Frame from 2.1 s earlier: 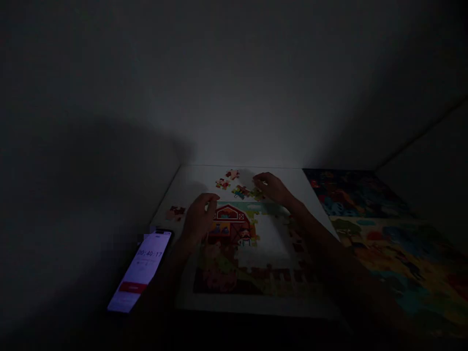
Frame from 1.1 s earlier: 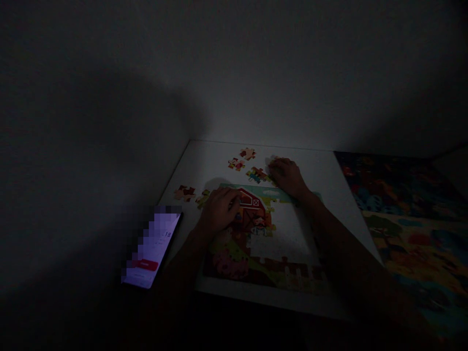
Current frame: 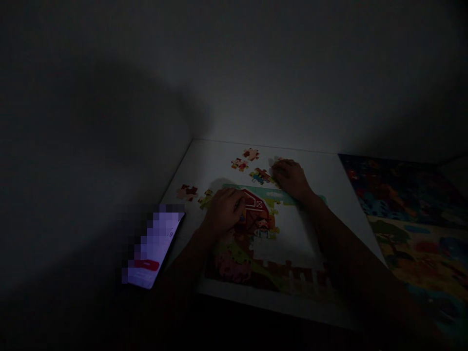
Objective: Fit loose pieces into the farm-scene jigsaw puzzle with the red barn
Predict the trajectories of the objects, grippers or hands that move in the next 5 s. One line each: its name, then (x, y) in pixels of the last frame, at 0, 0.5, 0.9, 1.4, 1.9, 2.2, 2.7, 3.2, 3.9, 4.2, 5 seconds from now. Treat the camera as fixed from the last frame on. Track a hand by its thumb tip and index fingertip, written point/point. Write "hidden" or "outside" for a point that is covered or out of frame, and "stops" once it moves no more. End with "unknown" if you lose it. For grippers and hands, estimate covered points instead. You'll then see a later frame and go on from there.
blue overalls puzzle piece: (260, 176) (260, 176) (260, 176) (259, 174) (261, 174) (261, 173) (279, 204) (273, 216) (265, 231) (261, 242) (260, 240)
left hand: (242, 200)/(247, 200) (246, 204)/(246, 204) (243, 205)/(248, 201) (233, 197)/(230, 187) (243, 202)/(243, 190) (242, 204)/(243, 192) (242, 204)/(244, 194) (245, 246)/(250, 235) (256, 282)/(263, 275) (256, 281)/(262, 279) (256, 276)/(263, 263)
right hand: (275, 171)/(272, 169) (253, 173)/(251, 170) (257, 168)/(254, 163) (260, 182)/(261, 169) (259, 183)/(263, 169) (259, 183)/(266, 168) (277, 207)/(273, 186) (278, 216)/(287, 209) (272, 234)/(262, 217) (269, 246)/(259, 238) (268, 247)/(255, 232)

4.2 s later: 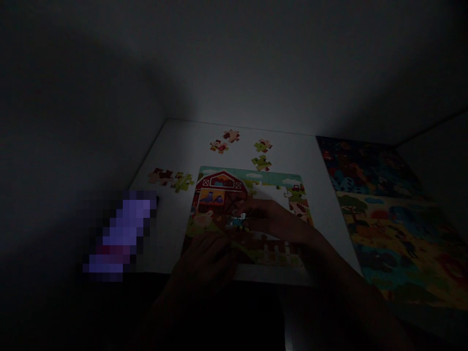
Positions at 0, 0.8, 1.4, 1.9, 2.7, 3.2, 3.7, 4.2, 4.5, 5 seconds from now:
left hand: (231, 259)/(236, 256) (231, 254)/(238, 241) (228, 255)/(238, 242) (226, 251)/(238, 236) (240, 178)/(239, 181) (246, 162)/(249, 160) (252, 166)/(252, 159) (250, 164)/(252, 160) (250, 164)/(251, 159) (245, 161)/(250, 158)
right hand: (244, 225)/(233, 218) (244, 226)/(231, 213) (240, 228)/(231, 219) (237, 229)/(228, 225) (263, 155)/(260, 151) (272, 153)/(266, 151) (265, 157)/(266, 158) (262, 159)/(258, 158) (269, 161)/(262, 153) (273, 160)/(266, 157)

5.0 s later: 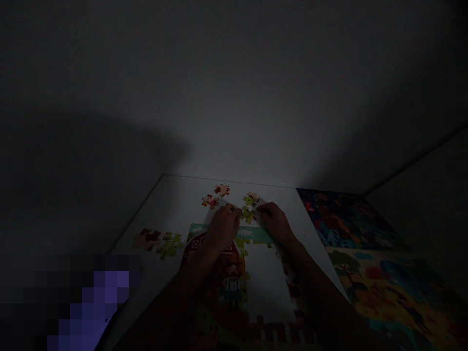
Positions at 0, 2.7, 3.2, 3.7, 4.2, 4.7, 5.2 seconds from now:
green puzzle piece: (169, 244) (163, 247) (170, 229) (242, 226) (255, 237) (256, 243) (254, 249)
right hand: (263, 214)/(256, 211) (172, 251)/(174, 235) (173, 234)/(177, 224) (246, 229)/(247, 222) (256, 235)/(261, 229) (258, 237)/(255, 232) (255, 245)/(252, 239)

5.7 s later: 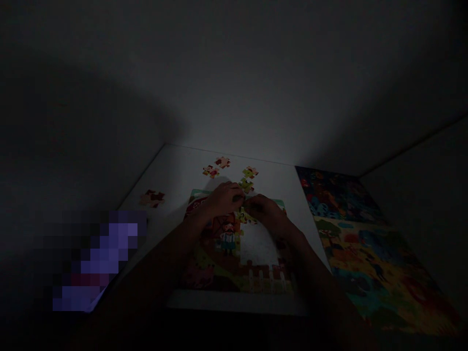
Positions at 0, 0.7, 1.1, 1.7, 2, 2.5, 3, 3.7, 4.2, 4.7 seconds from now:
left hand: (240, 199)/(244, 201) (243, 203)/(246, 198) (243, 207)/(246, 199) (242, 210)/(246, 202) (240, 209)/(243, 198) (239, 197)/(240, 186) (235, 192)/(239, 188) (235, 192)/(239, 189) (235, 191)/(240, 189) (241, 183)/(242, 184)
right hand: (247, 210)/(243, 208) (246, 209)/(244, 208) (246, 209)/(245, 208) (249, 206)/(249, 205) (254, 187)/(253, 186) (248, 189)/(250, 182) (247, 191)/(250, 183) (254, 188)/(259, 180) (259, 188)/(265, 183) (256, 189)/(259, 188)

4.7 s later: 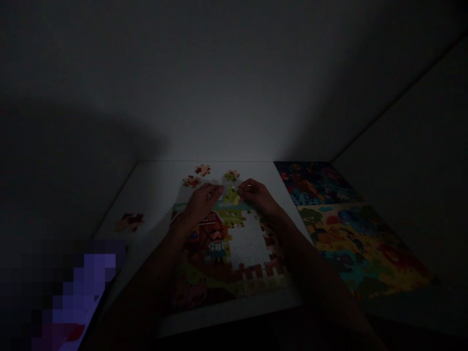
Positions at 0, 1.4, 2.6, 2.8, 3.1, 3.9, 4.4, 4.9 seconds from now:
green puzzle piece: (232, 196) (230, 198) (231, 209) (233, 208) (241, 206) (245, 213) stops
left hand: (222, 189)/(225, 189) (224, 193)/(226, 190) (232, 199)/(233, 193) (231, 197)/(234, 190) (231, 203)/(238, 197) (235, 218)/(240, 208) (236, 218)/(240, 210) (245, 230)/(246, 211)
right hand: (237, 193)/(240, 190) (235, 197)/(233, 190) (232, 209)/(236, 204) (234, 210)/(229, 201) (245, 204)/(245, 202) (252, 215)/(251, 212) (251, 215)/(250, 211) (252, 216)/(249, 216)

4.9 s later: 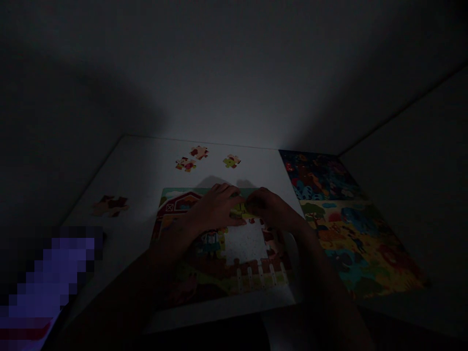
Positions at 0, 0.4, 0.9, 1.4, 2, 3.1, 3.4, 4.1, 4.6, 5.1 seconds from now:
green puzzle piece: (244, 208) (247, 207) (248, 207) (248, 206) (255, 206) (256, 205) (251, 207) (254, 208) (247, 208) (247, 208)
left hand: (243, 223)/(244, 202) (242, 219)/(243, 202) (242, 217)/(242, 202) (241, 218)/(240, 201) (240, 217)/(240, 204) (244, 216)/(255, 211) (242, 220)/(250, 207) (233, 217)/(234, 213) (184, 223)/(193, 207) (189, 226)/(187, 207)
right hand: (251, 208)/(247, 208) (249, 220)/(244, 203) (251, 221)/(246, 205) (249, 216)/(246, 204) (260, 214)/(255, 199) (257, 214)/(251, 201) (256, 214)/(250, 201) (254, 217)/(251, 205) (256, 212)/(252, 203) (257, 209)/(251, 203)

